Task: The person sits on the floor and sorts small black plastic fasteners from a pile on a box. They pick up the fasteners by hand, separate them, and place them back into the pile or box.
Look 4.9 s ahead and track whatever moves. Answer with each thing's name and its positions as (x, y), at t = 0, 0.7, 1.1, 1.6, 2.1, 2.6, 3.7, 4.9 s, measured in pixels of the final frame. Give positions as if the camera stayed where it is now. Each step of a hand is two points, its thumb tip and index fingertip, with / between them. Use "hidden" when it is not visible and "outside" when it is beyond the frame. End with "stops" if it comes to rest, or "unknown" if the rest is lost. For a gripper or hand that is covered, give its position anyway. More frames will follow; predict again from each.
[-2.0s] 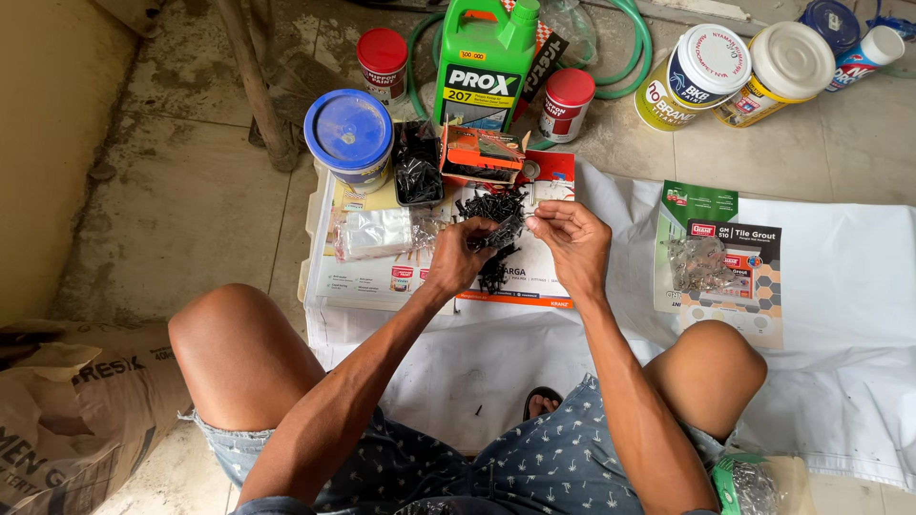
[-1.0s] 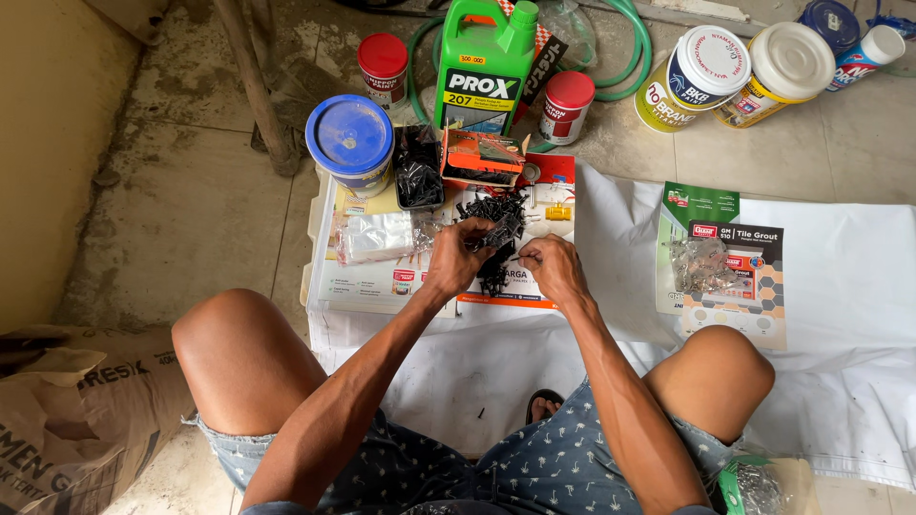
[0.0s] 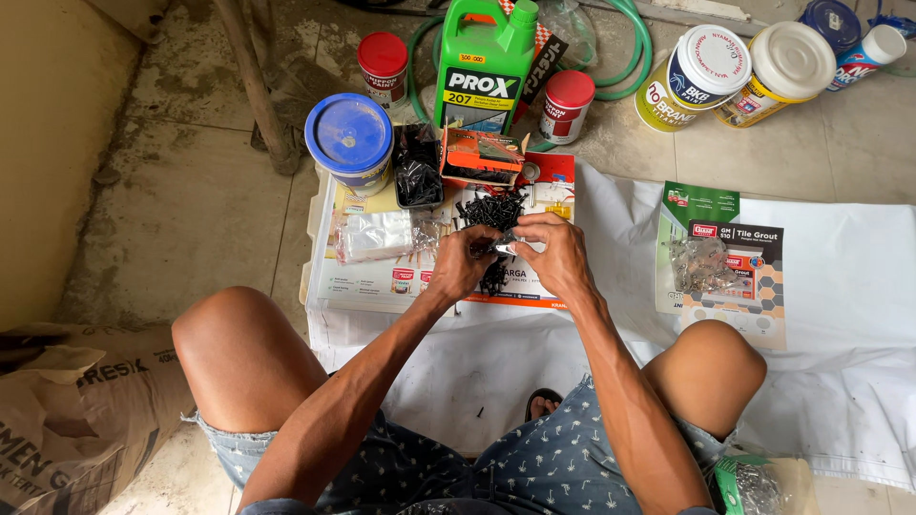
small clear bag filled with black fasteners: (501, 245) (499, 252) (505, 244) (505, 240) (504, 240) (506, 239) (460, 205) (489, 145)
orange cardboard box: (481, 157) (481, 157) (481, 157) (481, 157) (481, 157) (481, 157) (481, 157) (499, 142)
left hand: (495, 255)/(503, 233) (494, 262)/(503, 243) (493, 256)/(500, 235) (508, 256)/(507, 226) (518, 258)/(513, 235) (522, 249)/(520, 234) (480, 189)/(481, 192) (493, 135)/(497, 126)
right hand: (514, 247)/(512, 231) (514, 253)/(512, 244) (534, 228)/(534, 223) (503, 260)/(512, 214) (501, 237)/(505, 218) (508, 227)/(510, 219) (526, 170)/(519, 159) (529, 157)/(542, 114)

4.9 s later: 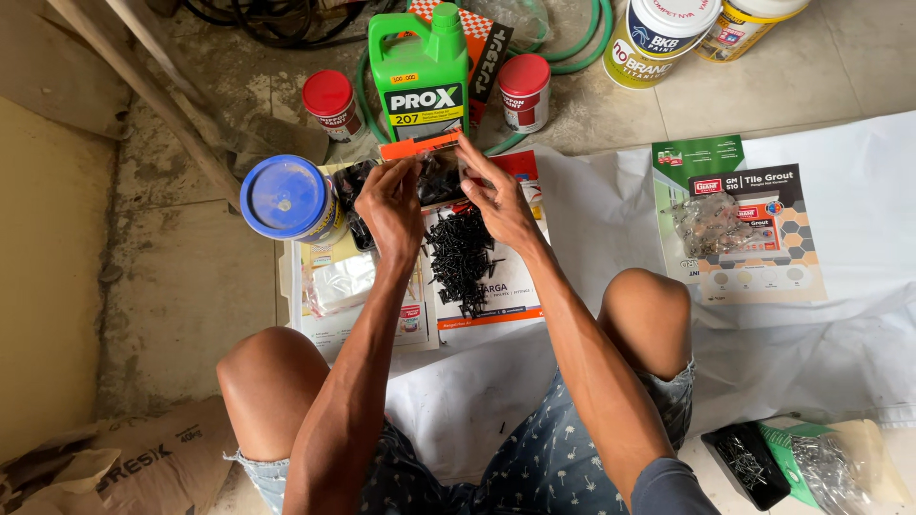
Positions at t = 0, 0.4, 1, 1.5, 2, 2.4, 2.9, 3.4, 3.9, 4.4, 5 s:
small clear bag filled with black fasteners: (418, 175) (443, 166) (454, 174) (452, 179) (429, 184) stops
small clear plastic bag: hidden hidden hidden hidden hidden hidden (363, 275) (363, 275) (360, 275) (361, 277) (393, 272)
left hand: (417, 164)/(418, 155) (439, 147)/(441, 143) (442, 154)/(447, 156) (439, 173)/(449, 164) (434, 313)/(437, 311) (346, 296)/(351, 282) (346, 278)/(326, 264) (340, 281)/(326, 265) (344, 282)/(320, 267) stops
right hand: (458, 178)/(458, 131) (452, 190)/(462, 135) (491, 183)/(488, 151) (482, 182)/(487, 146) (464, 232)/(465, 220) (438, 274)/(432, 270) (381, 279)/(383, 271) (364, 279)/(378, 273) (375, 276)/(380, 273) (375, 273)/(387, 268) (413, 268)/(411, 267)

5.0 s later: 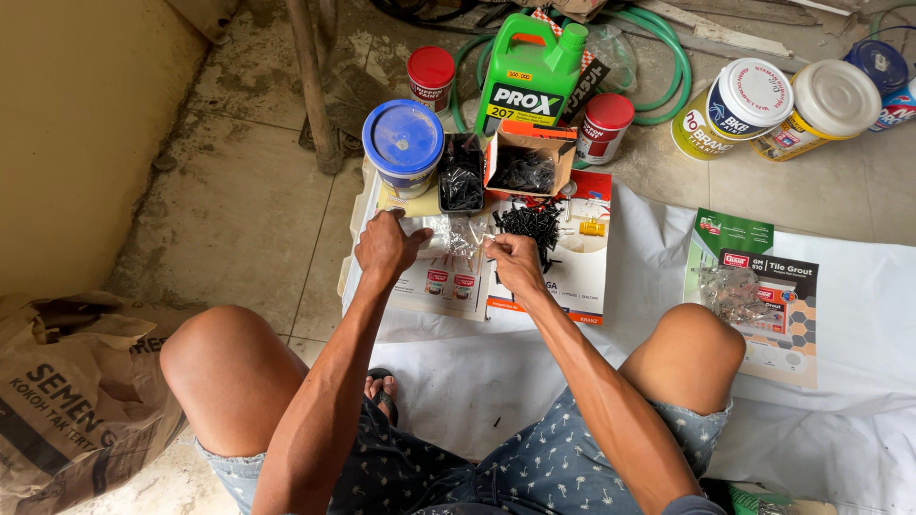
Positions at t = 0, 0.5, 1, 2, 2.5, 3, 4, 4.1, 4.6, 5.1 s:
small clear plastic bag: (464, 240) (517, 231) (531, 238) (529, 253) (524, 262) (523, 262) (530, 262) stops
left hand: (428, 233)/(401, 214) (501, 213)/(497, 233) (537, 231)/(533, 231) (542, 233)/(534, 230) (540, 235)/(531, 232) (545, 239)/(537, 236) (543, 229)/(542, 240) (543, 229)/(544, 231) (546, 240)/(539, 237) (540, 232)/(539, 226)
right hand: (484, 242)/(482, 242) (538, 245)/(536, 243) (547, 252)/(549, 241) (525, 252)/(526, 247) (520, 255)/(522, 254) (514, 250)/(519, 248) (536, 242)/(540, 241) (542, 239)/(542, 238) (541, 239)/(541, 238) (546, 233)/(539, 229)

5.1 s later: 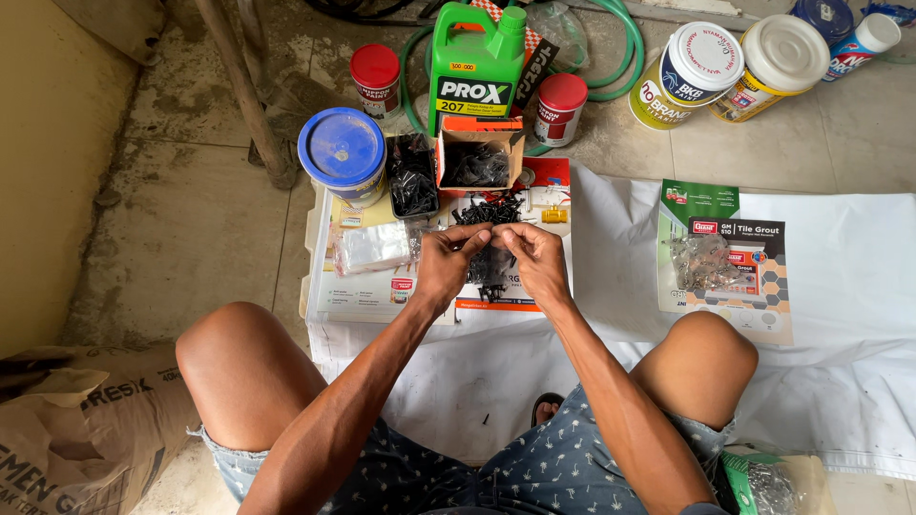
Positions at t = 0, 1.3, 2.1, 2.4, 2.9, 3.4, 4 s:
left hand: (492, 230)/(492, 224) (492, 237)/(474, 233) (505, 252)/(507, 246) (504, 256)/(501, 245) (495, 243)/(491, 242) (487, 237)/(487, 234) (497, 244)/(486, 231)
right hand: (501, 230)/(493, 226) (498, 238)/(501, 228) (484, 292)/(492, 270) (499, 286)/(502, 274) (507, 243)/(516, 234) (498, 258)/(501, 242) (513, 263)/(508, 250)

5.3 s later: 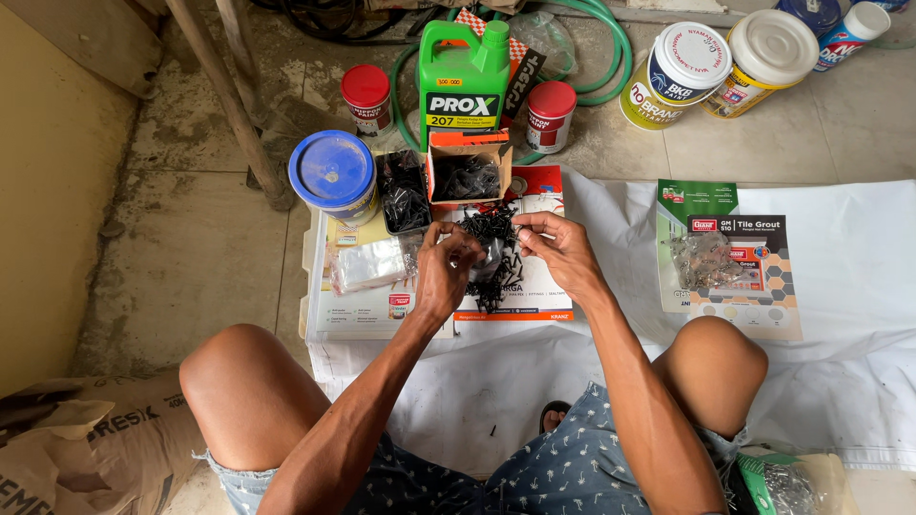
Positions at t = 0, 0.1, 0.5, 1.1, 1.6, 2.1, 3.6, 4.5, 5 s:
small clear plastic bag: (485, 257) (486, 256) (489, 257) (486, 260) (488, 250) (473, 239) (475, 243) (480, 242) (485, 249)
right hand: (522, 232)/(517, 218) (519, 236)/(513, 222) (502, 244)/(491, 232) (491, 265)/(499, 216) (502, 254)/(503, 221) (505, 280)/(503, 272) (522, 244)/(519, 233) (517, 235)/(516, 230) (501, 232)/(498, 226)

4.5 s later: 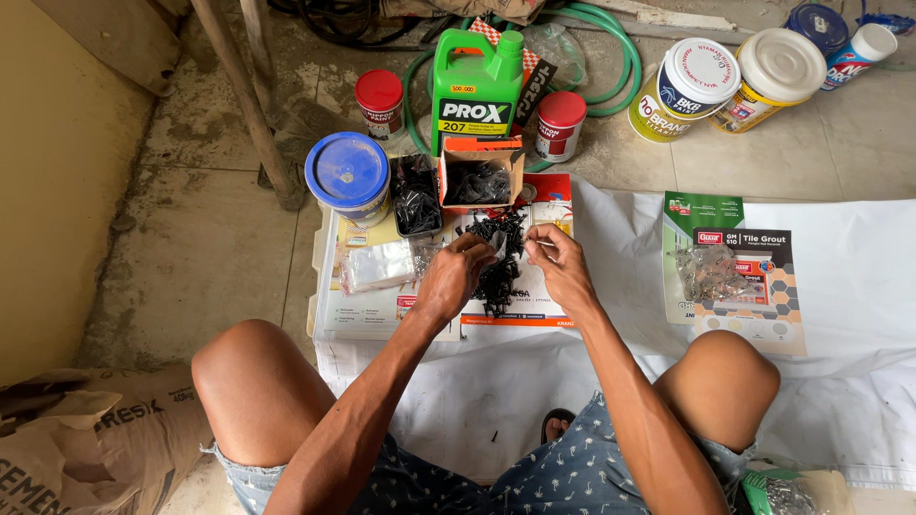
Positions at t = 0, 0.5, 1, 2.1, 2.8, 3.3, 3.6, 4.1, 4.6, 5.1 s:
right hand: (527, 241)/(526, 236) (512, 237)/(509, 231) (514, 235)/(509, 229) (510, 279)/(507, 275) (532, 241)/(523, 233) (522, 249)/(510, 246) (523, 250)/(501, 241) (510, 286)/(519, 266) (530, 280)/(531, 265) (510, 258)/(515, 242)

